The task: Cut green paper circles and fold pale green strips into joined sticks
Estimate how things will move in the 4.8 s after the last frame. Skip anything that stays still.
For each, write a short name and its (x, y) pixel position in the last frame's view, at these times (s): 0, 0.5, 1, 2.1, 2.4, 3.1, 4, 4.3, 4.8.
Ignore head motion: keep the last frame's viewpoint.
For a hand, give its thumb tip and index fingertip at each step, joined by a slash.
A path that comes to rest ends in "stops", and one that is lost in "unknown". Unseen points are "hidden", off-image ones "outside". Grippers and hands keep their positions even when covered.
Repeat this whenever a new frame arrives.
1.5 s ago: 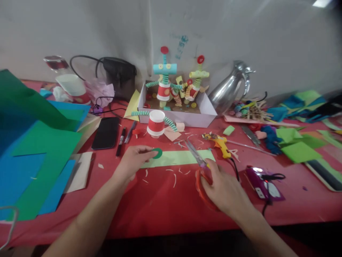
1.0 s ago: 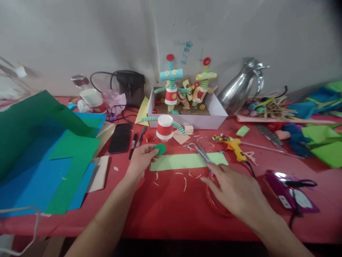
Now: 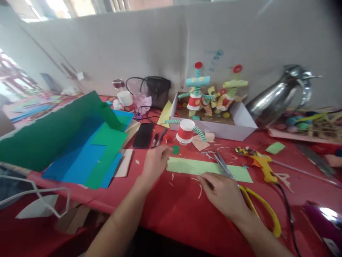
dark green paper strip: (106, 161) (106, 161) (105, 167) (183, 193) (182, 191) (180, 197) (162, 168) (169, 177) (172, 181)
left hand: (168, 151)/(171, 155) (104, 165)/(93, 159) (103, 167)/(101, 170) (170, 170)/(168, 168) (171, 170)/(167, 169) (172, 174)/(167, 165) (157, 173)/(149, 175) (164, 180)/(154, 175) (159, 177)/(153, 158)
right hand: (201, 177)/(203, 184) (212, 202)/(210, 200) (219, 215)/(215, 213) (198, 206)/(194, 203) (205, 205)/(194, 199) (197, 212)/(185, 206) (240, 208)/(239, 186) (238, 208)/(238, 189) (212, 195)/(209, 181)

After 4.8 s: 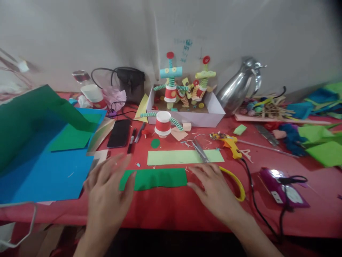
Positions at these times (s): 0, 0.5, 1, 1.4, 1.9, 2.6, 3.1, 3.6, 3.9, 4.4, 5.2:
green circle tracing template: hidden hidden hidden hidden hidden (180, 171) (177, 164) (180, 171) (180, 173) hidden hidden
left hand: (137, 174)/(128, 156) (155, 143)/(154, 140) (169, 166)/(175, 167) (176, 180)/(181, 180) (175, 180)/(181, 181) (176, 173)/(176, 168) (174, 167)/(174, 157) (174, 170)/(178, 167) (171, 173)/(177, 170) (172, 195)/(181, 187) (175, 198)/(181, 187)
right hand: (191, 181)/(188, 168) (181, 179)/(180, 168) (198, 169)/(196, 165) (219, 185)/(218, 173) (218, 184)/(217, 173) (186, 175)/(183, 167) (183, 168)/(180, 159) (186, 177)/(181, 164) (187, 178)/(181, 164) (185, 167)/(180, 160) (134, 140)/(134, 142)

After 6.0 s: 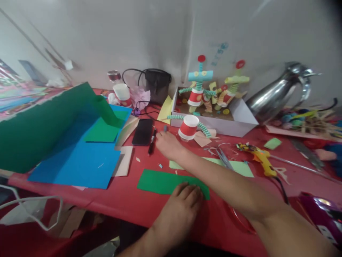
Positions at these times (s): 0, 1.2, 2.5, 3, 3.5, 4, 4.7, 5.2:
black pen: (152, 141) (145, 161) (239, 182) (236, 183) (239, 186) (244, 191) (249, 196) (244, 199)
left hand: (200, 209)/(205, 197) (196, 203)/(208, 194) (199, 202)/(209, 191) (205, 205)/(209, 191) (206, 205)/(209, 191) (205, 205)/(209, 191) (199, 196)/(210, 189) (197, 195)/(210, 191)
right hand: (159, 143)/(158, 144) (148, 152)/(148, 156) (220, 177)/(221, 179) (217, 176)/(216, 178) (218, 179)/(218, 180) (221, 183)/(223, 186) (225, 191)/(227, 194) (221, 194)/(222, 195)

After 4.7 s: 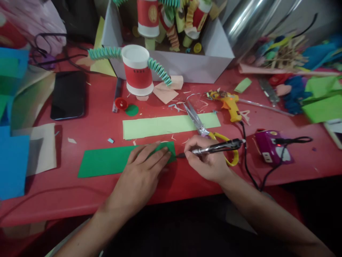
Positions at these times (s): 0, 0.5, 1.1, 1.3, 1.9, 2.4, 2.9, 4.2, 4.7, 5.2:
black pen: (211, 149) (206, 152) (207, 146) (208, 145) (197, 147) (195, 146) (197, 145) (179, 129) (177, 130) (193, 124)
left hand: (160, 166)/(172, 154) (158, 164)/(173, 156) (162, 164)/(174, 155) (162, 165)/(174, 156) (162, 165)/(169, 155) (163, 165)/(168, 156) (161, 165)/(168, 156) (168, 171)/(169, 167) (169, 174)/(169, 168) (169, 174)/(170, 168)
right hand: (186, 153)/(188, 157) (182, 157)/(182, 160) (183, 152)/(186, 155) (184, 149)/(188, 153) (173, 148)/(173, 148) (171, 148)/(171, 148) (173, 145)/(174, 146) (162, 140)/(165, 144) (161, 144)/(163, 147) (171, 132)/(175, 138)

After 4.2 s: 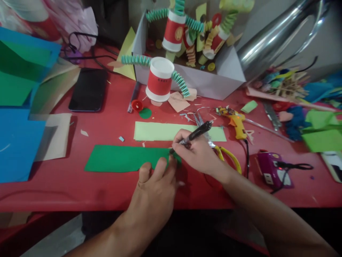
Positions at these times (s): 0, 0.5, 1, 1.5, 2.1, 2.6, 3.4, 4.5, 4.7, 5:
black pen: (191, 137) (190, 138) (206, 135) (200, 187) (197, 192) (203, 180) (197, 181) (239, 181) (235, 182) (215, 199)
left hand: (174, 177)/(174, 173) (174, 180)/(174, 175) (175, 180)/(175, 174) (167, 167)/(170, 168) (168, 147)/(173, 162) (168, 148)/(172, 163) (168, 148)/(170, 162) (170, 148)/(173, 161) (171, 161)/(176, 157) (156, 178)/(162, 161)
right hand: (173, 146)/(176, 150) (172, 149)/(174, 152) (184, 140)/(186, 145) (189, 171)/(181, 162) (186, 178)/(181, 164) (178, 167)/(177, 166) (176, 167)/(174, 166) (209, 165)/(206, 162) (212, 163)/(209, 156) (196, 176)/(194, 166)

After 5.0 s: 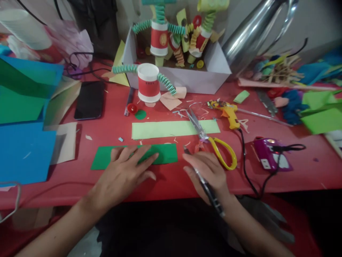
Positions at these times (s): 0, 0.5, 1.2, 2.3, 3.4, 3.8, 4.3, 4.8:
black pen: (205, 183) (192, 189) (185, 138) (177, 135) (176, 189) (195, 154) (169, 138) (170, 140)
left hand: (153, 171)/(158, 156) (153, 176)/(156, 157) (152, 176)/(152, 157) (153, 174)/(153, 159) (150, 173)/(154, 162) (152, 173)/(153, 161) (143, 171)/(150, 160) (147, 172)/(149, 162)
right hand: (188, 165)/(184, 156) (179, 175)/(176, 164) (166, 142)/(164, 141) (160, 142)/(160, 144) (160, 169)/(159, 177) (173, 153)/(172, 151) (152, 145)/(154, 147) (153, 146)/(154, 149)

